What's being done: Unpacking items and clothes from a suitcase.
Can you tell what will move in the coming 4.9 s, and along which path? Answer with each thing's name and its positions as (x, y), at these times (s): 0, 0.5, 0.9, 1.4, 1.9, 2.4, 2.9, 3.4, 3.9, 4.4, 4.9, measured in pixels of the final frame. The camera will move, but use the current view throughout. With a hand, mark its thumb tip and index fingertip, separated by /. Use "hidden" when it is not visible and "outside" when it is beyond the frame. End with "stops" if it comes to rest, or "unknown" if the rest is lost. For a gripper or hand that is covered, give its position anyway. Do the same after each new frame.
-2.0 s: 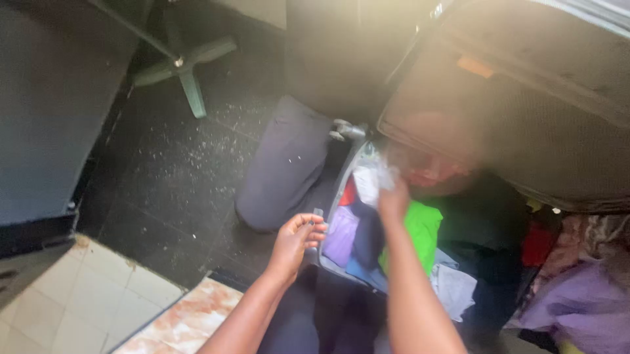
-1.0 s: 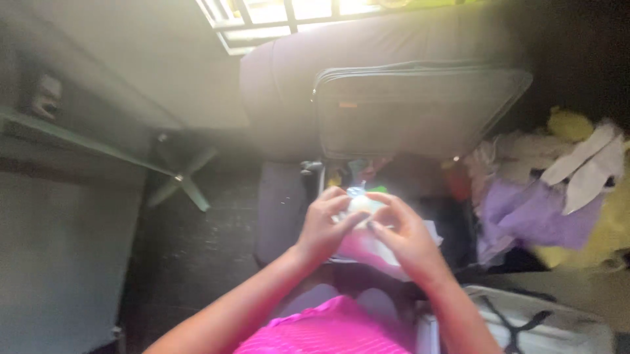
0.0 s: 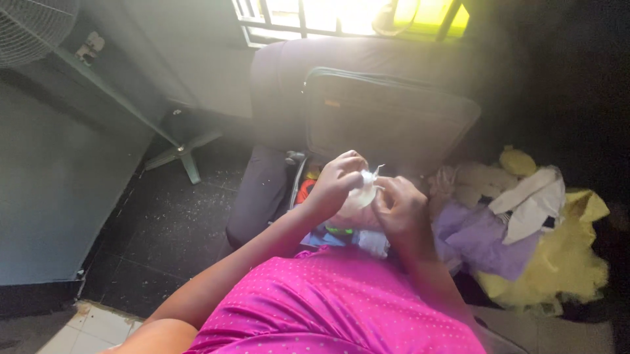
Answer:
translucent plastic bag: (358, 205) (353, 232) (391, 247) (393, 240) (404, 252) (392, 244) (401, 245) (398, 248) (455, 239) (401, 221) (384, 209)
left hand: (358, 178)/(364, 175) (361, 196)/(358, 191) (414, 213)/(405, 202) (414, 205)/(403, 199) (433, 219)/(424, 209) (399, 198)/(387, 185) (387, 208)/(394, 189) (393, 210)/(394, 207) (362, 189)/(361, 179) (400, 181)/(394, 174) (354, 168)/(357, 160)
right hand: (378, 194)/(376, 182) (379, 209)/(377, 198) (426, 218)/(420, 208) (423, 223)/(423, 201) (429, 215)/(421, 212) (411, 211)/(400, 205) (423, 215)/(416, 221) (419, 215)/(412, 214) (496, 215)/(491, 201) (447, 209)/(449, 199) (408, 222)/(412, 202)

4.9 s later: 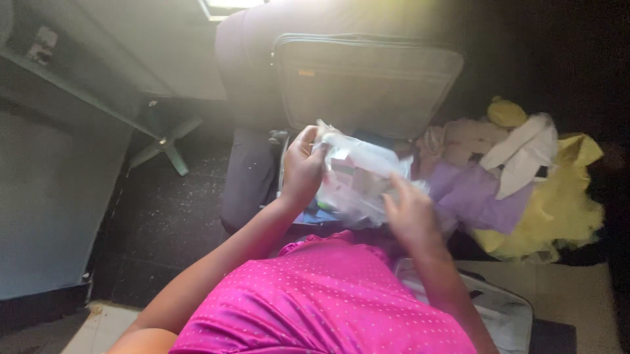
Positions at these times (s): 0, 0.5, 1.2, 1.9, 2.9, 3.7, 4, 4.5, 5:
translucent plastic bag: (362, 181) (352, 198) (377, 206) (383, 222) (370, 223) (341, 206) (343, 219) (354, 213) (351, 222)
pink and white bamboo carton: (354, 179) (365, 185) (380, 194) (404, 186) (392, 173) (394, 176) (388, 183) (387, 180) (386, 193)
left hand: (331, 141)/(334, 133) (357, 169)/(359, 162) (359, 176)/(354, 169) (355, 181)/(356, 177) (387, 198)/(380, 175) (385, 185)/(381, 169) (381, 188)/(387, 160) (392, 184)/(385, 150) (381, 178)/(382, 148)
right hand: (387, 193)/(391, 174) (346, 182)/(349, 174) (431, 196)/(420, 175) (454, 195)/(457, 188) (426, 191)/(429, 173) (417, 191)/(420, 172) (412, 190)/(415, 175) (409, 196)/(410, 169) (403, 179)/(411, 167)

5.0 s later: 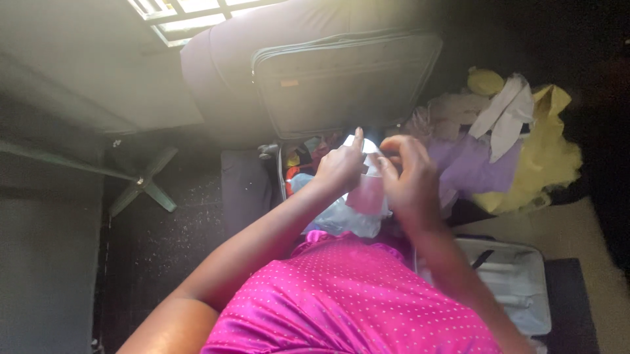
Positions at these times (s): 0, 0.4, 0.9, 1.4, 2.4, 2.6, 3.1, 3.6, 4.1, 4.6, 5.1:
translucent plastic bag: (337, 210) (340, 214) (328, 209) (334, 217) (328, 214) (340, 224) (334, 207) (313, 204) (317, 199) (323, 203) (335, 202)
pink and white bamboo carton: (366, 177) (369, 179) (379, 172) (396, 171) (406, 169) (382, 171) (354, 156) (349, 156) (342, 154) (350, 157) (363, 160)
left hand: (359, 161)/(356, 129) (361, 160)/(363, 146) (363, 166)/(365, 169) (377, 180)/(374, 175) (332, 150)/(348, 162) (332, 160)/(364, 181) (313, 142)/(327, 144) (308, 139)/(320, 133) (302, 133)/(315, 128) (309, 142)/(311, 124) (309, 143)/(323, 141)
right hand: (380, 162)/(386, 148) (362, 206)/(365, 166) (360, 196)/(381, 159) (376, 190)/(399, 139) (409, 178)/(428, 145) (404, 186)/(405, 165) (442, 202)/(465, 157) (380, 182)/(385, 150) (379, 192)/(377, 188) (383, 174)/(378, 161) (383, 160)/(376, 151)

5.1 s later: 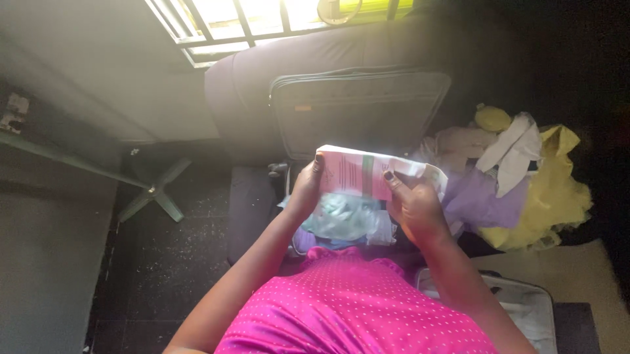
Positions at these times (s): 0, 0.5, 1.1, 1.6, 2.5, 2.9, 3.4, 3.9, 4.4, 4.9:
translucent plastic bag: (343, 216) (346, 218) (339, 228) (358, 225) (346, 227) (344, 228) (346, 224) (339, 225) stops
pink and white bamboo carton: (370, 176) (375, 181) (379, 187) (386, 184) (385, 191) (386, 192) (390, 186) (378, 190) (375, 188) (371, 186)
left hand: (320, 159)/(333, 158) (317, 157)/(339, 158) (338, 161)/(348, 175) (347, 158)/(354, 158) (345, 155)/(353, 159) (347, 157)/(353, 165) (352, 148)/(358, 159) (348, 151)/(353, 157) (341, 149)/(350, 160) (336, 148)/(345, 165)
right hand: (389, 176)/(383, 168) (391, 202)/(382, 191) (385, 183)/(385, 215) (376, 201)/(397, 223) (377, 208)/(370, 212) (373, 211)/(378, 217) (375, 199)/(376, 204) (374, 206)/(367, 209) (379, 211)/(375, 202) (381, 207)/(372, 199)

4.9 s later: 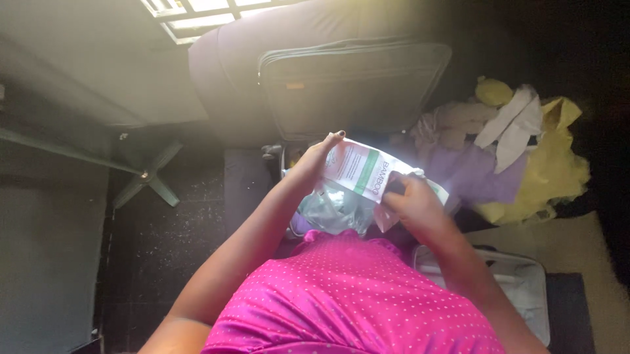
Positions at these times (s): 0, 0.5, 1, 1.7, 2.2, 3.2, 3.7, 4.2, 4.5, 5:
translucent plastic bag: (337, 208) (338, 209) (331, 206) (335, 211) (348, 211) (350, 208) (353, 219) (319, 209) (372, 236) (344, 220)
pink and white bamboo carton: (372, 172) (370, 166) (363, 167) (366, 165) (370, 169) (354, 162) (394, 170) (398, 190) (409, 190) (402, 178)
left hand: (338, 133)/(347, 151) (333, 135)/(346, 149) (330, 135)/(347, 151) (331, 137)/(345, 152) (327, 142)/(343, 148) (309, 145)/(334, 147) (327, 153)/(336, 161) (384, 205)/(391, 164) (382, 217)/(399, 172) (385, 167)/(392, 160)
right hand: (381, 194)/(373, 186) (396, 187)/(403, 178) (407, 197)/(393, 185) (408, 179)/(402, 173) (393, 182)/(395, 179) (406, 168)/(411, 145) (439, 152)/(438, 146) (419, 176)/(416, 147) (428, 163)/(430, 134) (406, 184)/(413, 172)

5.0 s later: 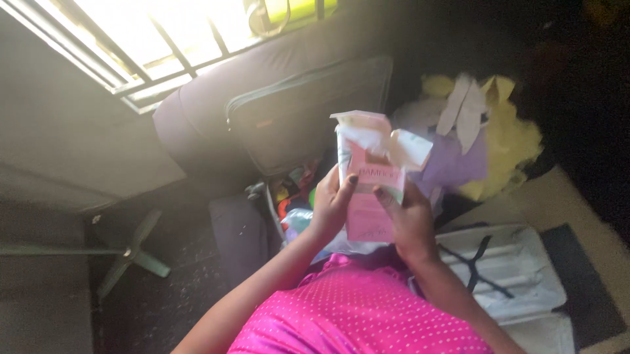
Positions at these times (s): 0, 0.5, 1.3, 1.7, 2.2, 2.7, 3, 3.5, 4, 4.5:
translucent plastic bag: (323, 234) (332, 229) (329, 216) (330, 218) (333, 208) (321, 214) (318, 201) (331, 215) (323, 210) (328, 214)
pink and white bamboo carton: (372, 185) (382, 192) (381, 191) (380, 197) (376, 188) (369, 194) (369, 194) (374, 202) stops
left hand: (354, 177)/(360, 169) (359, 168)/(347, 158) (369, 176)/(380, 166) (364, 182)/(377, 177) (356, 151)/(352, 129) (354, 161)/(366, 146) (351, 157)/(357, 150) (365, 173)/(372, 146) (378, 166)/(380, 151) (363, 167)/(369, 159)
right hand: (376, 191)/(382, 178) (377, 193)/(392, 186) (373, 197)/(399, 190) (371, 201)/(396, 189) (371, 194)/(394, 185) (365, 199)/(384, 191) (366, 199)/(385, 191) (367, 204)/(390, 185) (366, 207)/(386, 172) (369, 206)/(389, 171)

